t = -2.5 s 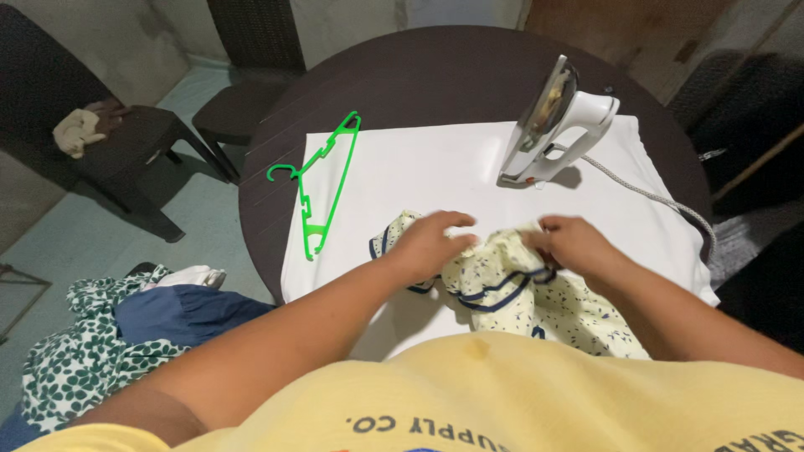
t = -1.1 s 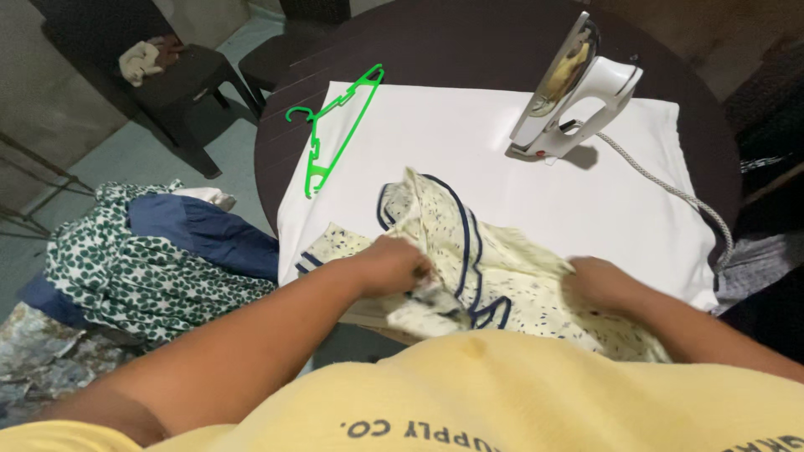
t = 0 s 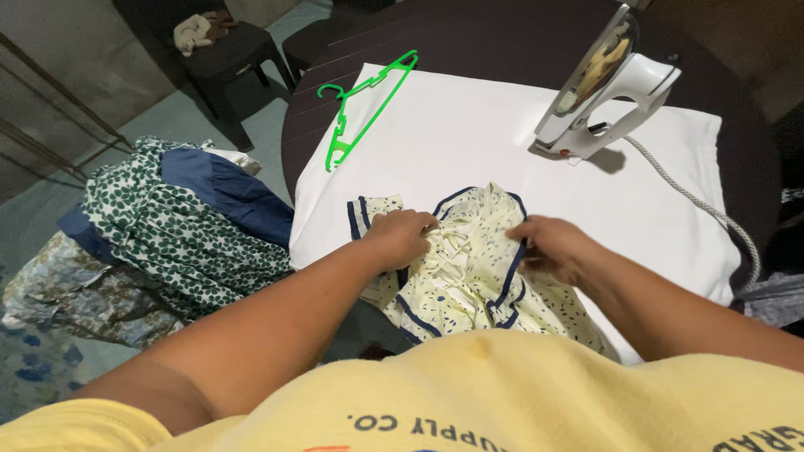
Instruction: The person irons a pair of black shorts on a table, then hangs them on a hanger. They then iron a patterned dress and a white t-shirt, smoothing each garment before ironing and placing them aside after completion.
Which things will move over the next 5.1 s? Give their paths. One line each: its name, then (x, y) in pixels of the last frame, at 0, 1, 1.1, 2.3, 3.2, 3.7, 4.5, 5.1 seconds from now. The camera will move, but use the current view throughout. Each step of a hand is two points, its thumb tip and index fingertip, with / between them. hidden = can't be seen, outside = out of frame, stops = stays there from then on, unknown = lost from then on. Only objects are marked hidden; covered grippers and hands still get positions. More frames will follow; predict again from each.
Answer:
cream patterned dress with navy trim: (475, 266) (484, 267) (484, 269) (504, 273) (508, 289) (511, 285) (484, 294) (497, 342)
left hand: (428, 246)/(434, 225) (427, 228)/(414, 204) (450, 243)/(437, 220) (474, 306)/(491, 265) (441, 273)/(458, 235) (449, 279)/(451, 288) (454, 239)/(456, 214) (501, 265)/(496, 253)
right hand: (509, 232)/(516, 239) (529, 230)/(527, 241) (532, 220)/(533, 225) (526, 304)/(553, 255) (605, 272)/(617, 237) (588, 304)/(592, 290) (477, 321)/(490, 287) (562, 401)/(539, 383)

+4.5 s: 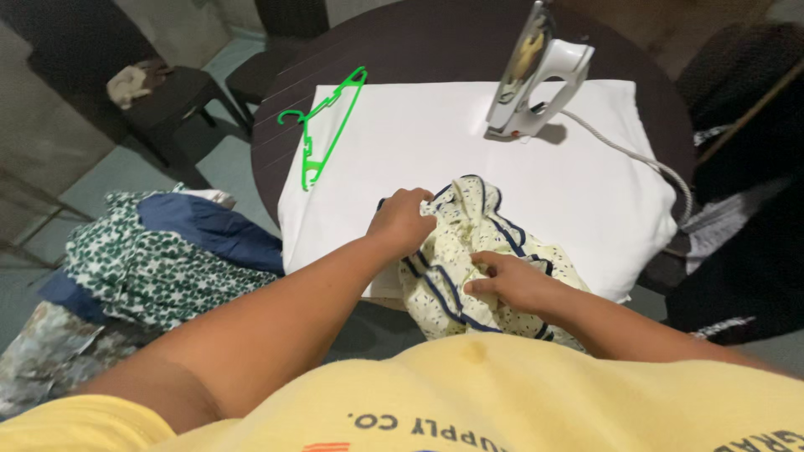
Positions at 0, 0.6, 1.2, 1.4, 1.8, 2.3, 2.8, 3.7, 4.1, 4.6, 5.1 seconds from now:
cream patterned dress with navy trim: (467, 264) (488, 303) (557, 323) (590, 325) (709, 356) outside outside outside outside outside (755, 326)
left hand: (429, 220)/(426, 199) (476, 233)/(469, 225) (642, 216)/(621, 206) (672, 205)/(645, 196) (655, 235)/(669, 247) (715, 249)/(732, 254) (787, 268)/(800, 241) (801, 224)/outside outside outside (716, 182)/(702, 179)
right hand: (466, 289)/(472, 258) (556, 339)/(534, 330) (593, 317)/(582, 308) (591, 407)/(591, 396) outside outside outside outside outside outside outside

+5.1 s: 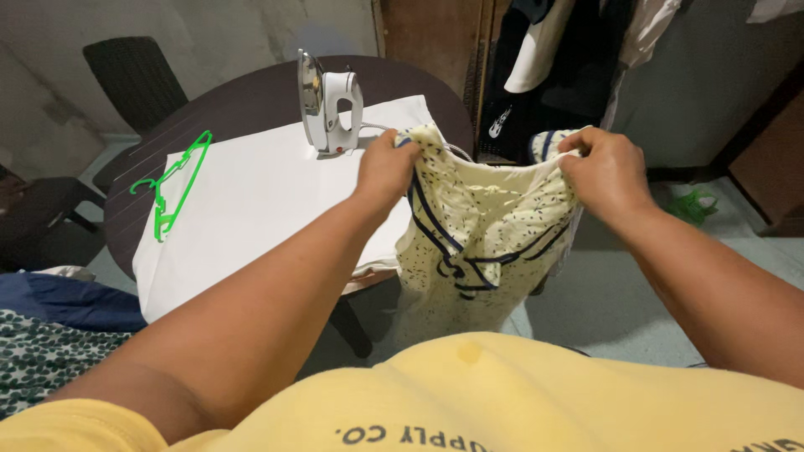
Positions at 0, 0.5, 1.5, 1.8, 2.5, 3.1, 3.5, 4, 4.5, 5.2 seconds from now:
cream patterned dress with navy trim: (484, 239) (481, 241) (344, 225) (254, 203) (303, 234) (305, 227) (297, 224) (313, 245) (320, 247) (325, 247)
left hand: (417, 149)/(416, 151) (420, 142)/(423, 138) (218, 113)/(241, 123) (111, 69)/(129, 71) (272, 219)/(273, 220) (284, 251)/(299, 236) (323, 248)/(333, 237) (274, 244)/(265, 236) (260, 237)/(259, 227) (262, 242)/(260, 250)
right hand: (565, 163)/(567, 148) (545, 155)/(543, 142) (424, 140)/(416, 136) (336, 124)/(333, 121) (375, 153)/(379, 139) (329, 228)/(328, 239) (340, 200)/(339, 220) (334, 207)/(341, 223) (386, 209)/(383, 214) (407, 210)/(410, 217)

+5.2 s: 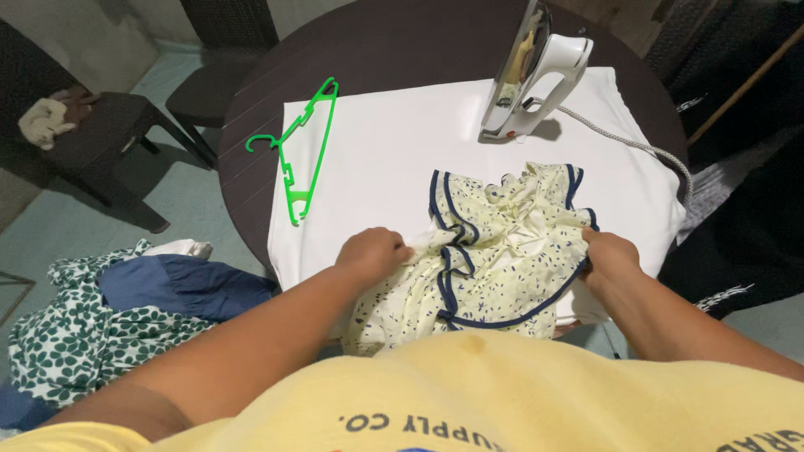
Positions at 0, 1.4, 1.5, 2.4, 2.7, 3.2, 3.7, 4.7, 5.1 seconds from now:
cream patterned dress with navy trim: (477, 261) (449, 270) (452, 276) (519, 296) (524, 298) (514, 307) (466, 252) (454, 268) (456, 266)
left hand: (412, 251)/(401, 255) (358, 213)/(359, 226) (355, 212)/(351, 223) (355, 224)/(354, 221) (348, 233)/(351, 233) (328, 256)/(335, 263) (190, 74)/(207, 78) (399, 208)/(374, 209) (411, 239)/(405, 206)
right hand: (585, 228)/(581, 233) (526, 269)/(533, 277) (530, 279)/(541, 286) (696, 174)/(692, 168) (694, 173)/(691, 168) (683, 213)/(672, 207) (684, 106)/(676, 93) (496, 204)/(517, 214) (488, 216)/(498, 211)

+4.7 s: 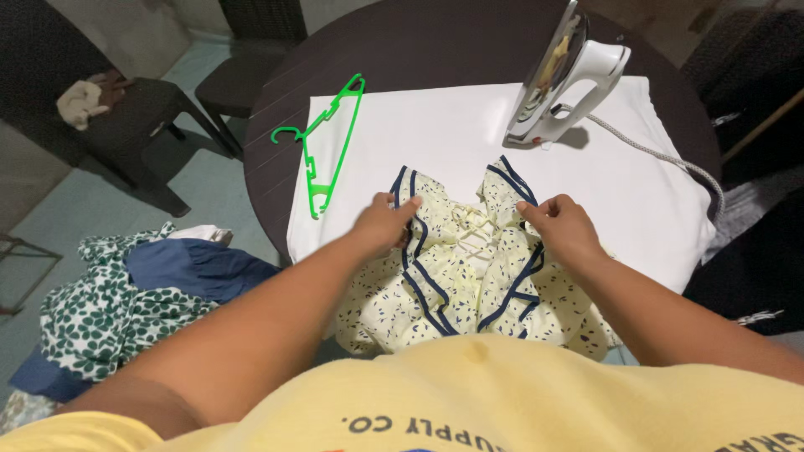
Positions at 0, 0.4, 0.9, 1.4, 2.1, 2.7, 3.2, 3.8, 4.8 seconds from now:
cream patterned dress with navy trim: (471, 270) (473, 268) (477, 269) (478, 271) (499, 259) (475, 271) (485, 260) (429, 253) (446, 235)
left hand: (418, 204)/(391, 203) (429, 237)/(424, 202) (404, 252)/(402, 214) (406, 255)/(402, 219) (471, 208)/(473, 228) (452, 215)/(469, 154) (459, 173)/(458, 172) (388, 114)/(390, 126) (418, 115)/(418, 116)
right hand: (520, 207)/(541, 219) (512, 219)/(522, 214) (547, 229)/(551, 240) (545, 230)/(545, 237) (461, 267)/(449, 256) (490, 253)/(486, 243) (566, 185)/(554, 184) (475, 285)/(477, 283) (558, 197)/(556, 199)

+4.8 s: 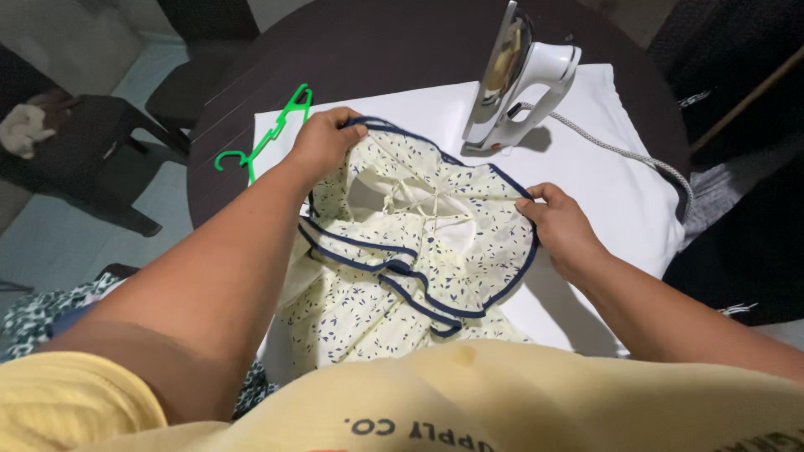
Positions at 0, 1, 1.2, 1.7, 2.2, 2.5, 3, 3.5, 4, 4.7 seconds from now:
cream patterned dress with navy trim: (408, 251) (409, 250) (408, 258) (416, 261) (417, 254) (413, 254) (415, 254) (412, 261) (402, 263) (399, 273)
white clothes iron: (518, 85) (518, 85) (518, 85) (518, 85) (518, 85) (518, 85) (518, 85) (518, 85) (512, 83) (519, 211)
left hand: (366, 129)/(367, 129) (361, 168)/(356, 162) (369, 185)/(369, 139) (457, 227)/(469, 208) (436, 194)/(438, 173) (427, 191)/(413, 179) (425, 175)/(431, 164) (444, 224)/(445, 190) (410, 222)/(415, 198) (412, 233)/(413, 212)
right hand: (520, 203)/(518, 204) (500, 196)/(511, 197) (502, 222)/(511, 205) (490, 215)/(504, 225) (507, 220)/(511, 202) (486, 241)/(475, 217) (487, 241)/(479, 214) (516, 168)/(539, 145) (531, 104)/(530, 97) (506, 201)/(518, 191)

